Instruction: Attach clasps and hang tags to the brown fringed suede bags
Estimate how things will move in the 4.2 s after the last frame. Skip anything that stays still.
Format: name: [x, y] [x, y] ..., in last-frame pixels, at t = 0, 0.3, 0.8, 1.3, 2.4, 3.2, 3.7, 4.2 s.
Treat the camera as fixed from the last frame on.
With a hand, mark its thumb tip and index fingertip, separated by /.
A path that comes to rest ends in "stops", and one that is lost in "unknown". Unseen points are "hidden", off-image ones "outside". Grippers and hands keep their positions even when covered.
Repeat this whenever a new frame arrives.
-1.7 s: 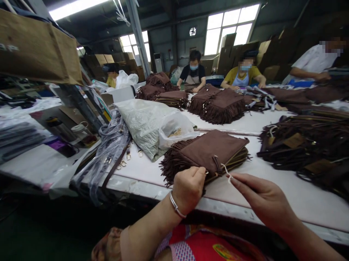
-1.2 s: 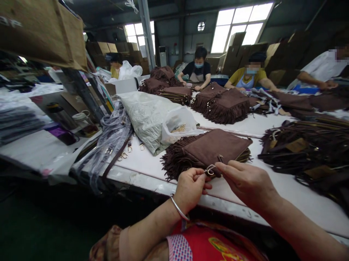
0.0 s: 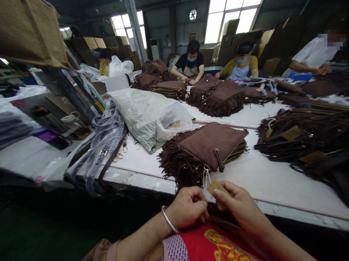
kraft paper hang tag with string: [215, 188] [216, 192] [221, 198] [220, 199] [216, 183] [207, 183] [207, 182] [217, 184]
left hand: [207, 206]/[206, 206] [207, 213]/[209, 216] [210, 193]/[212, 196] [215, 180]/[211, 183] [201, 182]/[202, 188] [205, 185]/[207, 192] [203, 179]/[204, 180] [202, 199]/[209, 201]
right hand: [213, 189]/[211, 192] [212, 189]/[213, 195] [219, 196]/[213, 198] [217, 197]/[211, 202] [216, 183]/[209, 173] [208, 182]/[204, 184] [211, 184]/[207, 186] [223, 191]/[215, 181]

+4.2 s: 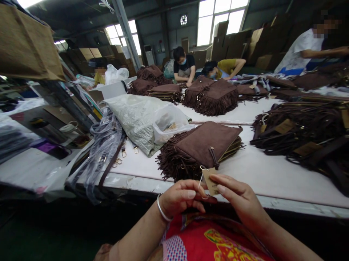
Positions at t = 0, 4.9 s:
left hand: [196, 196]/[204, 197] [215, 118]/[215, 115]
right hand: [218, 187]/[210, 179] [241, 150]/[226, 155]

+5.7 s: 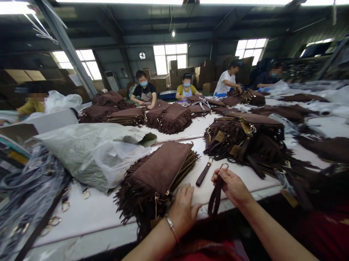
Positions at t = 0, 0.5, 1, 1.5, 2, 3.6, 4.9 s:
brown fringed suede bag: [158, 170] [158, 170] [158, 170] [158, 170] [158, 170] [167, 146] [159, 167]
kraft paper hang tag with string: [156, 222] hidden hidden hidden hidden [189, 141] [150, 230]
brown wrist strap with gold clasp: [216, 193] [183, 216] [168, 221] [160, 200] [156, 199] [181, 161] [136, 235]
left hand: [201, 207]/[197, 189] [180, 202]/[179, 220] [151, 212]/[158, 224] [155, 206]/[158, 215] [150, 207]/[151, 218] [173, 116]/[175, 116] [131, 200]/[135, 201]
right hand: [219, 170]/[215, 173] [186, 218]/[176, 209] [168, 228]/[161, 217] [162, 207]/[156, 195] [157, 205]/[154, 194] [206, 193]/[206, 201] [201, 166]/[208, 164]

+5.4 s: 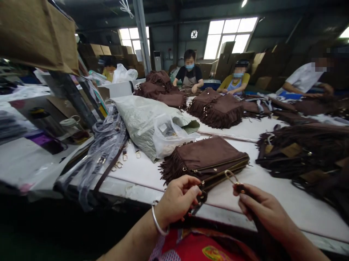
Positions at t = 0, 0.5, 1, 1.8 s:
brown wrist strap with gold clasp: [252, 210] [211, 202] [208, 200] [205, 189]
left hand: [199, 188]/[200, 184] [203, 189]/[205, 200] [203, 190]/[206, 205] [184, 177]/[184, 176]
right hand: [239, 193]/[235, 193] [210, 204]/[205, 192] [210, 205]/[202, 193] [202, 186]/[197, 182]

